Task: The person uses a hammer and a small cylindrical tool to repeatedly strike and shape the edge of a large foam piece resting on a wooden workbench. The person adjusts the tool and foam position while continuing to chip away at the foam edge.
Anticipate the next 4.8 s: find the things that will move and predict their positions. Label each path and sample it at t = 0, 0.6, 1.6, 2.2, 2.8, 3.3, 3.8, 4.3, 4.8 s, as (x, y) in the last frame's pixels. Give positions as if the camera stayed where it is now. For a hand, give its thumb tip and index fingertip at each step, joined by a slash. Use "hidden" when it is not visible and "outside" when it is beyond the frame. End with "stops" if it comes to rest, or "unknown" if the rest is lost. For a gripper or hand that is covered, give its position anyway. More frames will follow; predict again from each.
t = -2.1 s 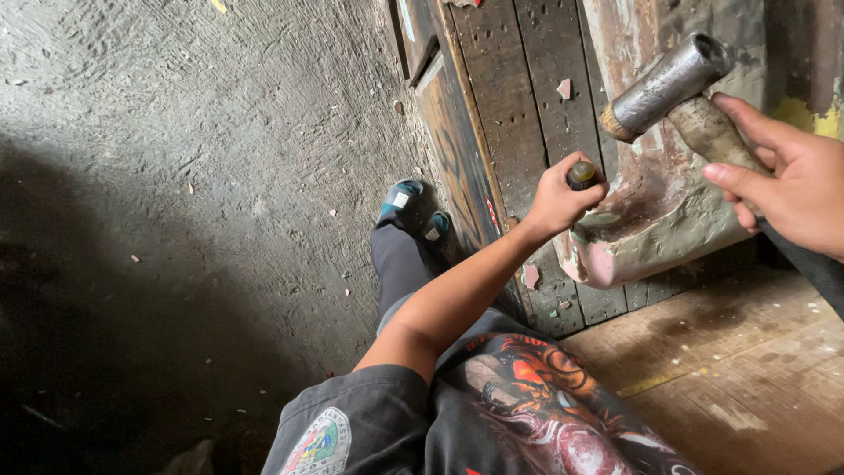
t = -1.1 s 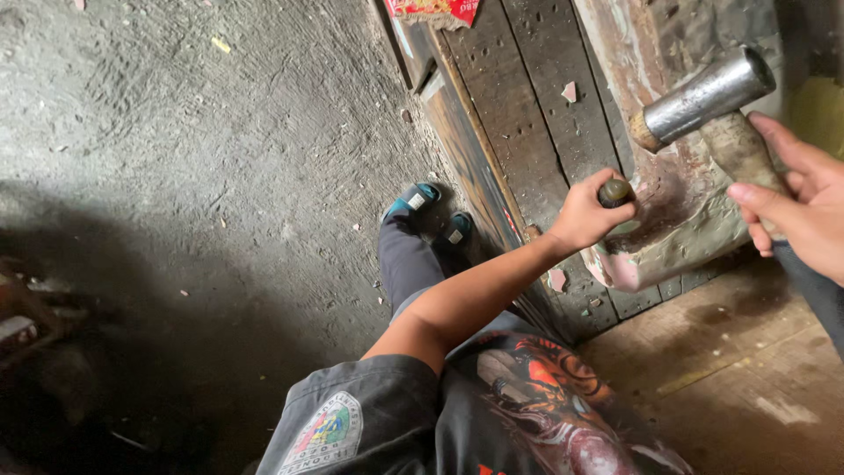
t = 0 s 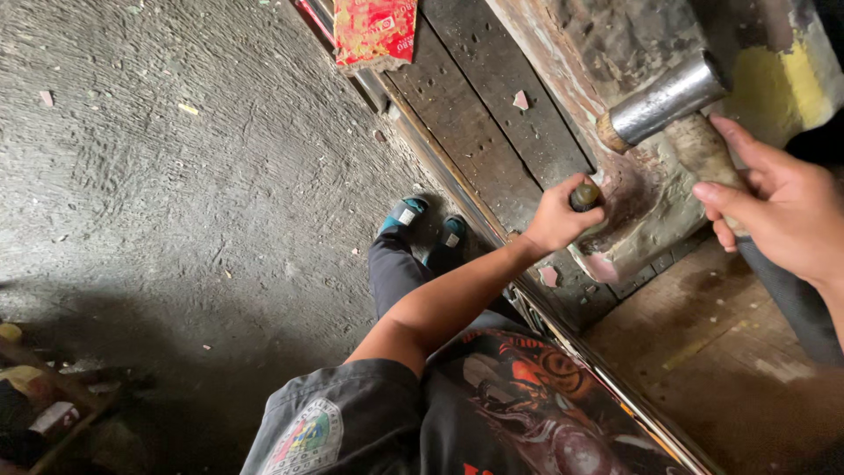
steel-headed hammer with black grip: (712, 166) (724, 164) (748, 205) (786, 246) (761, 261) (716, 266) (681, 270) (608, 247) (487, 137)
yellow-and-black handled screwdriver: (584, 199) (568, 194) (603, 193) (624, 193) (622, 192) (596, 212) (516, 148) (406, 105) (384, 35)
left hand: (602, 210)/(597, 196) (591, 202)/(583, 198) (621, 209)/(613, 197) (632, 216)/(633, 206) (634, 209)/(630, 197) (617, 219)/(618, 198) (529, 165)/(527, 147) (423, 120)/(411, 97) (393, 42)/(392, 16)
right hand: (703, 193)/(712, 121) (709, 188)/(724, 118) (732, 232)/(760, 161) (763, 272)/(804, 222) (742, 285)/(785, 234) (694, 280)/(742, 225) (664, 288)/(698, 242) (600, 257)/(621, 216) (468, 140)/(492, 113)

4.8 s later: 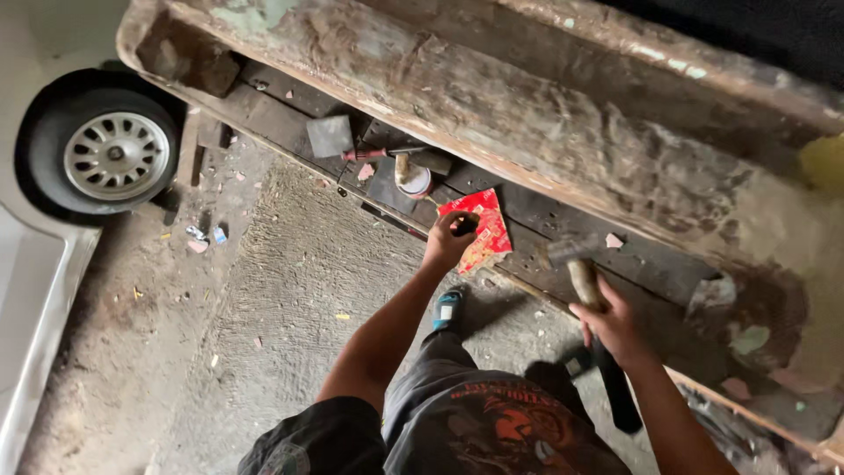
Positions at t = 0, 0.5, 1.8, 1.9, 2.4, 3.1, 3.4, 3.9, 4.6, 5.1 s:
steel-headed hammer with black grip: (589, 297) (535, 255) (537, 246) (540, 246) (539, 258) (642, 383) outside outside outside outside
yellow-and-black handled screwdriver: (463, 226) (458, 198) stops
red-handled screwdriver: (376, 154) (376, 154) (372, 147) (377, 148) (374, 164) (516, 287) (622, 350) (769, 463) (829, 459) (841, 409)
left hand: (474, 236)/(466, 217) (468, 215)/(469, 193) (367, 160)/(360, 141) (370, 161)/(362, 137) (363, 175)/(358, 169) (487, 305)/(496, 296) (589, 369)/(603, 360) outside/(754, 461) outside/(821, 450) outside
right hand: (572, 308)/(585, 269) (528, 260)/(538, 242) (530, 253)/(548, 242) (529, 254)/(548, 243) (530, 267)/(534, 259) (629, 386)/(634, 379) outside outside outside outside

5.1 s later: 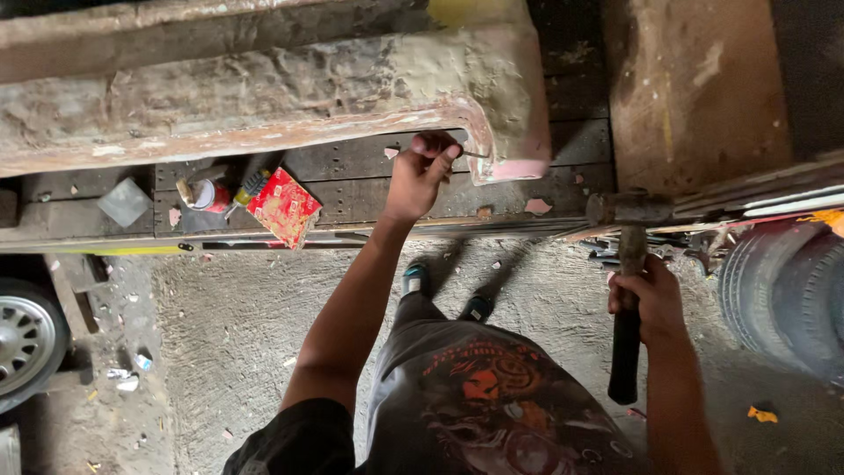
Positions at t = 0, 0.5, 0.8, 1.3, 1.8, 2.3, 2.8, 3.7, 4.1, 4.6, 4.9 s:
steel-headed hammer with black grip: (632, 261) (633, 258) (616, 260) (595, 255) (631, 252) (633, 263) (627, 252) (658, 210) (669, 212) (649, 195) (654, 190)
red-handled screwdriver: (442, 149) (423, 130) (423, 132) (432, 131) (457, 133) (482, 132) (496, 136) (539, 148) (533, 158) (517, 144) (515, 148)
left hand: (455, 149)/(454, 152) (440, 130)/(440, 133) (428, 111)/(432, 111) (400, 110)/(426, 127) (433, 112)/(462, 126) (474, 106)/(491, 129) (492, 114)/(503, 138) (553, 165)/(550, 147) (552, 167)/(549, 157) (537, 158)/(528, 145) (534, 150)/(525, 140)
right hand: (622, 279)/(626, 263) (621, 280)/(622, 262) (602, 282)/(605, 267) (582, 275)/(585, 260) (618, 276)/(621, 262) (623, 282)/(623, 266) (618, 277)/(620, 265) (635, 229)/(669, 177) (646, 220)/(681, 178) (621, 213)/(667, 162) (632, 208)/(674, 157)

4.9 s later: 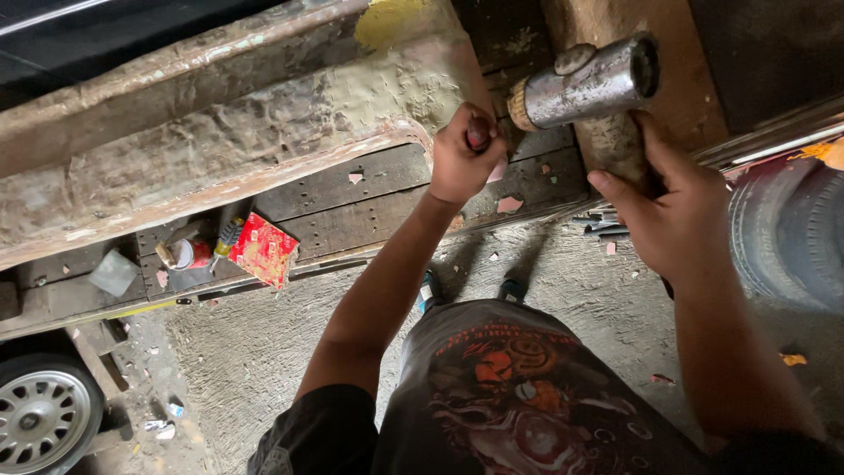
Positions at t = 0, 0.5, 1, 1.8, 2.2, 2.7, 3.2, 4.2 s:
steel-headed hammer with black grip: (617, 153) (617, 135) (577, 129) (625, 95) (576, 131) (627, 150) (611, 159) (681, 157)
red-handled screwdriver: (477, 136) (480, 121) (495, 133) (498, 120) (510, 134) (504, 135) (511, 152) (514, 154)
left hand: (498, 134)/(485, 126) (501, 124)/(486, 114) (512, 131)/(503, 118) (520, 127)/(508, 112) (531, 134)/(521, 128) (529, 147)/(518, 129) (532, 142)/(524, 130) (525, 156)/(522, 156)
right hand: (598, 176)/(631, 114) (591, 163)/(631, 99) (575, 175)/(597, 125) (605, 139)/(653, 55) (566, 173)/(595, 99) (595, 172)/(619, 125) (590, 187)/(624, 116) (655, 181)/(690, 115)

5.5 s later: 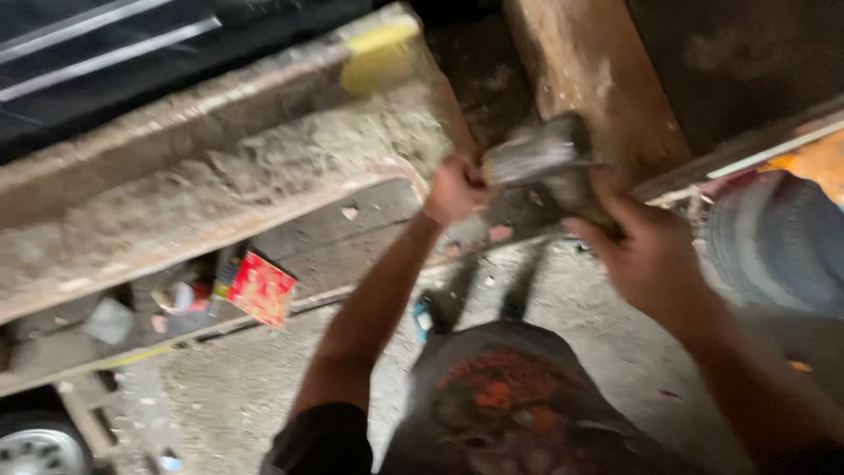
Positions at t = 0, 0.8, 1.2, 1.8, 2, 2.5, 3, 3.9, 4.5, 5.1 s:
steel-headed hammer with black grip: (578, 195) (577, 185) (647, 164) (669, 160) (670, 163) (637, 190) (641, 209) (647, 170) (670, 184) (611, 196)
red-handled screwdriver: (475, 175) (495, 178) (498, 166) (486, 169) (491, 175) (502, 182) (501, 190) (501, 177) (429, 158) (410, 162)
left hand: (502, 180)/(494, 175) (512, 183)/(493, 187) (517, 178)/(512, 162) (501, 180)/(497, 172) (505, 189)/(499, 181) (522, 196)/(508, 191) (519, 200)/(512, 185) (513, 183)/(503, 178) (454, 155)/(444, 162) (431, 140)/(421, 158)
right hand: (570, 227)/(585, 167) (577, 220)/(598, 159) (610, 186)/(631, 141) (644, 186)/(675, 119) (648, 186)/(682, 117) (616, 215)/(636, 157) (611, 221)/(637, 173) (611, 188)/(629, 134) (656, 203)/(679, 137) (600, 213)/(611, 158)

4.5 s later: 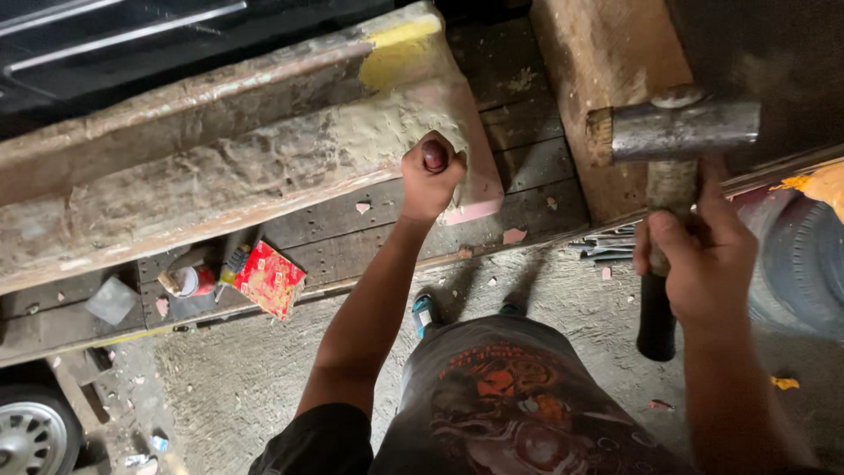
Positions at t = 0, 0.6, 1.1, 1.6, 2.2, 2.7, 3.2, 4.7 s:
steel-headed hammer with black grip: (670, 198) (611, 206) (607, 177) (527, 165) (583, 146) (577, 152) (575, 151) (610, 165)
red-handled screwdriver: (434, 158) (415, 161) (457, 175) (465, 170) (450, 152) (453, 150) (451, 148) (438, 160)
left hand: (459, 157)/(448, 163) (437, 141)/(426, 158) (477, 165)/(471, 167) (490, 173)/(474, 176) (468, 146)/(457, 149) (472, 145)/(459, 145) (468, 144)/(459, 144) (458, 153)/(445, 159)
right hand: (655, 215)/(681, 152) (600, 223)/(613, 169) (586, 198)/(619, 135) (531, 204)/(537, 141) (570, 171)/(594, 105) (564, 175)/(587, 111) (563, 180)/(587, 117) (592, 188)/(613, 127)

